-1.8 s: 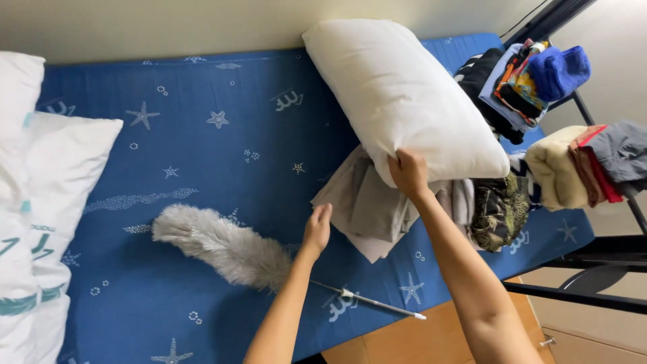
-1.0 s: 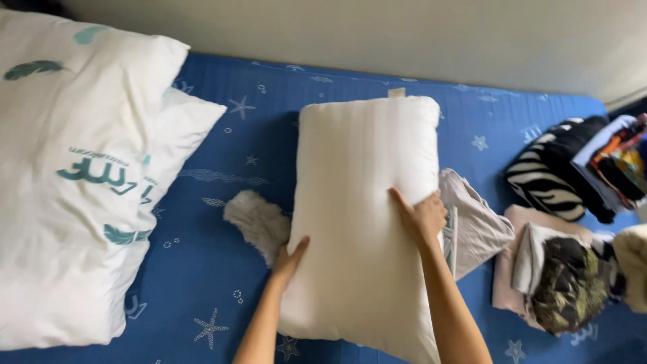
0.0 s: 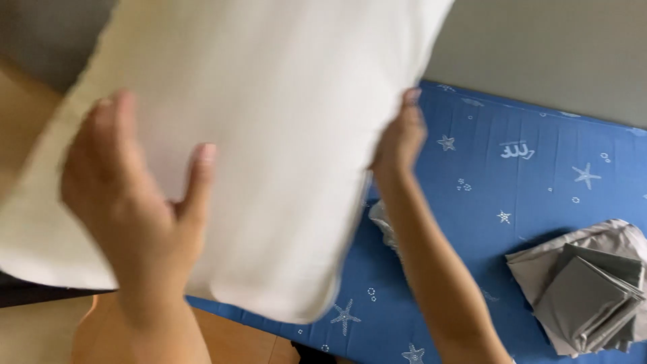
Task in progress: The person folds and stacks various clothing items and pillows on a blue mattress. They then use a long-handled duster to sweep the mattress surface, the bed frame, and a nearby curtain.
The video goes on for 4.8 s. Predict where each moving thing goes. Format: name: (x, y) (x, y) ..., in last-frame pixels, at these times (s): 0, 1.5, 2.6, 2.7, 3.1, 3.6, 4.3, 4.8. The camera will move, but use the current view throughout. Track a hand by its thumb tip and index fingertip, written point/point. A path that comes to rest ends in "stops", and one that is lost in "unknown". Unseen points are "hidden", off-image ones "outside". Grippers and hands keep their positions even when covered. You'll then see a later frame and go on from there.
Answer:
white striped pillow: (243, 131) (231, 106) stops
gray long-handled fluffy duster: (382, 222) (429, 275) (495, 190) (430, 171) (556, 241) (475, 162) (484, 126) (536, 204)
left hand: (210, 146)/(131, 101) (363, 222)/(341, 188) (366, 244)/(361, 226) (370, 245)/(366, 228) (369, 250)/(366, 234) (369, 249)/(365, 233) (378, 247)/(373, 233) (412, 245)/(408, 229)
right hand: (414, 92)/(392, 99) (455, 334)/(461, 345) (456, 235)/(452, 234) (438, 229)/(439, 222) (488, 242)/(484, 241) (477, 228)/(474, 232) (459, 210)/(469, 194) (465, 257)/(475, 247)

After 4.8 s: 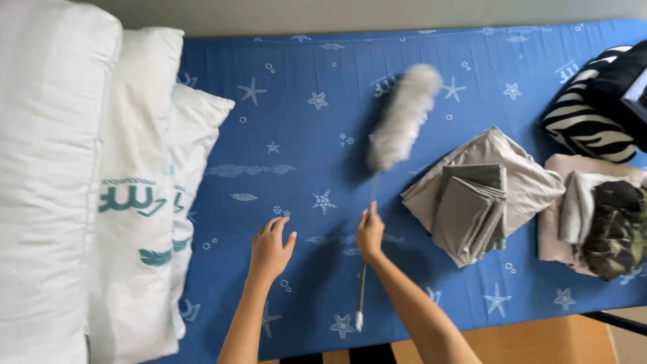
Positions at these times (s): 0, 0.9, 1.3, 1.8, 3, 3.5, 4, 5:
gray long-handled fluffy duster: (394, 140) (377, 214) (377, 214) (377, 214) (373, 210) (394, 142) (352, 151) (357, 161)
stack of folded gray sheets: (479, 198) (483, 193) (485, 188) (420, 164) (239, 222) (237, 223) (239, 221) (245, 231)
left hand: (294, 232)/(287, 217) (455, 212)/(435, 217) (461, 211)/(456, 211) (406, 214)/(388, 192) (287, 250)/(241, 222) (285, 251)/(240, 222) (285, 251)/(237, 222) (283, 257)/(233, 230)
right hand: (365, 211)/(371, 197) (504, 249)/(497, 248) (537, 198)/(501, 193) (471, 170)/(442, 157) (416, 235)/(416, 235) (385, 183)/(394, 183) (364, 251)/(367, 248) (426, 247)/(424, 238)

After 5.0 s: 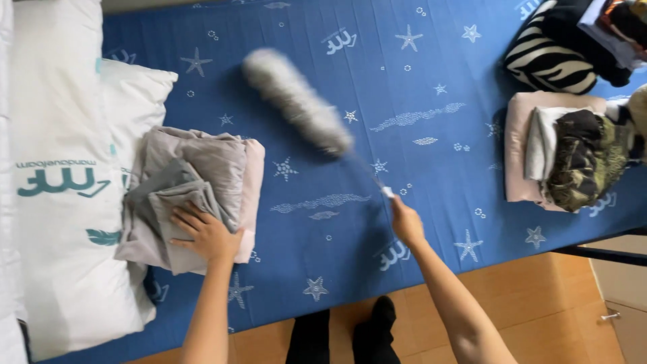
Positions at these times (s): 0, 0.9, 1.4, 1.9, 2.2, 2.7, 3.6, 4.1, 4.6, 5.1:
gray long-handled fluffy duster: (315, 121) (498, 165) (357, 273) (368, 273) (363, 266) (364, 255) (335, 190) (468, 49) (487, 46) (483, 97)
stack of folded gray sheets: (190, 199) (208, 186) stops
left hand: (245, 227)/(184, 202) (356, 287)/(333, 257) (320, 357)/(295, 328) outside outside outside/(330, 363) (404, 252)/(385, 230) (382, 204)/(369, 187) (373, 180)/(365, 164) (440, 176)/(435, 161)
right hand: (393, 206)/(392, 197) (501, 272)/(500, 263) outside/(467, 344) outside (449, 351)/outside (405, 363)/(403, 347) (434, 243)/(427, 231) (448, 144)/(445, 146) (476, 146)/(469, 147) (515, 188)/(513, 185)

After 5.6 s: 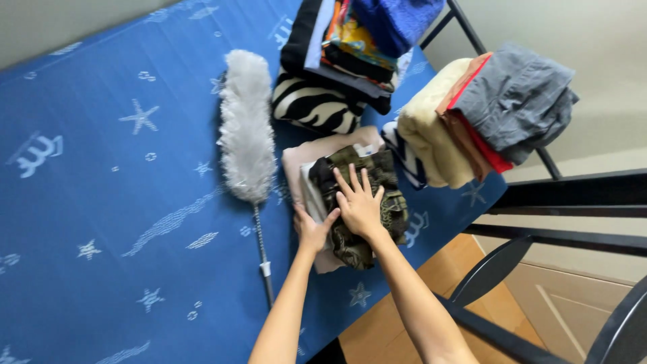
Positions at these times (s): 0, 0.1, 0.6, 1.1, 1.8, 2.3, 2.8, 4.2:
camouflage, white and pink clothes stack: (349, 202) (343, 200) (351, 202) (307, 210) outside (10, 286) outside outside
left hand: (339, 212)/(300, 198) (347, 210)/(292, 202) (340, 207)/(292, 204) (273, 237)/(223, 203) outside (20, 317)/outside outside (304, 135)/(303, 142)
right hand: (342, 194)/(341, 169) (358, 184)/(354, 165) (380, 177)/(371, 187) (353, 202)/(343, 187) (4, 264)/(17, 262) (29, 281)/(36, 248) (131, 274)/(127, 260) (422, 68)/(437, 53)

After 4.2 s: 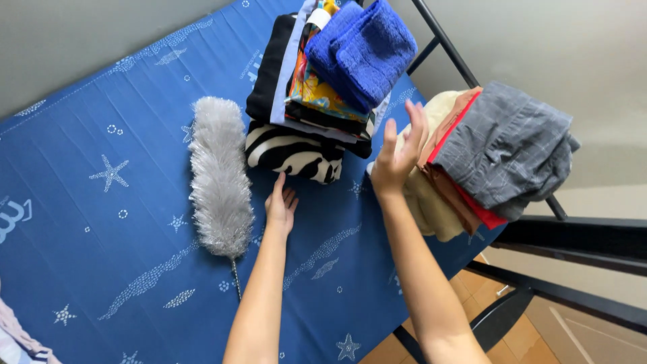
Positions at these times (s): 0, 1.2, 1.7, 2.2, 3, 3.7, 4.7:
zebra-print clothes stack with blue towel: (323, 91) (313, 175) (285, 278) (272, 321) (286, 295) (301, 297) outside
left hand: (281, 178)/(284, 180) (297, 233)/(295, 226) (264, 346)/(267, 335) outside outside/(239, 329) outside/(213, 344) outside
right hand: (391, 123)/(409, 104) (317, 179)/(323, 150) (297, 298)/(274, 285) (281, 354)/(285, 336) (337, 269)/(326, 262) (317, 271)/(299, 269) outside

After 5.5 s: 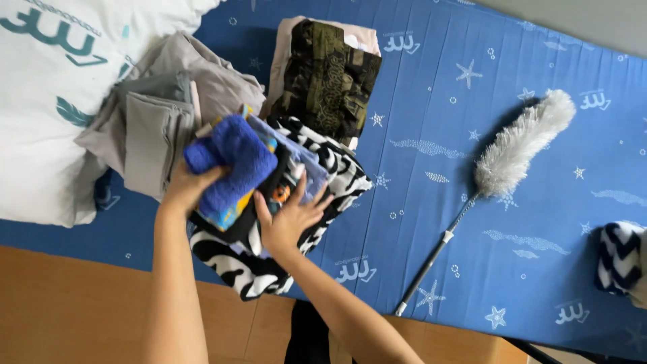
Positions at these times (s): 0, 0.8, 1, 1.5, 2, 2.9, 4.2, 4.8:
gray long-handled fluffy duster: (510, 160) (507, 156) (521, 141) (519, 118) (477, 103) (611, 160) (473, 252) (444, 295)
left hand: (226, 170)/(218, 150) (317, 174)/(298, 138) (395, 205)/(395, 180) (423, 230)/(412, 198) (397, 237)/(408, 199) (406, 251)/(407, 202) (370, 319)/(371, 303) outside
right hand: (255, 195)/(306, 173) (430, 232)/(447, 234) (443, 217)/(445, 218) (525, 218)/(522, 219) (483, 208)/(482, 202) (572, 241)/(564, 242) outside/(474, 359) outside

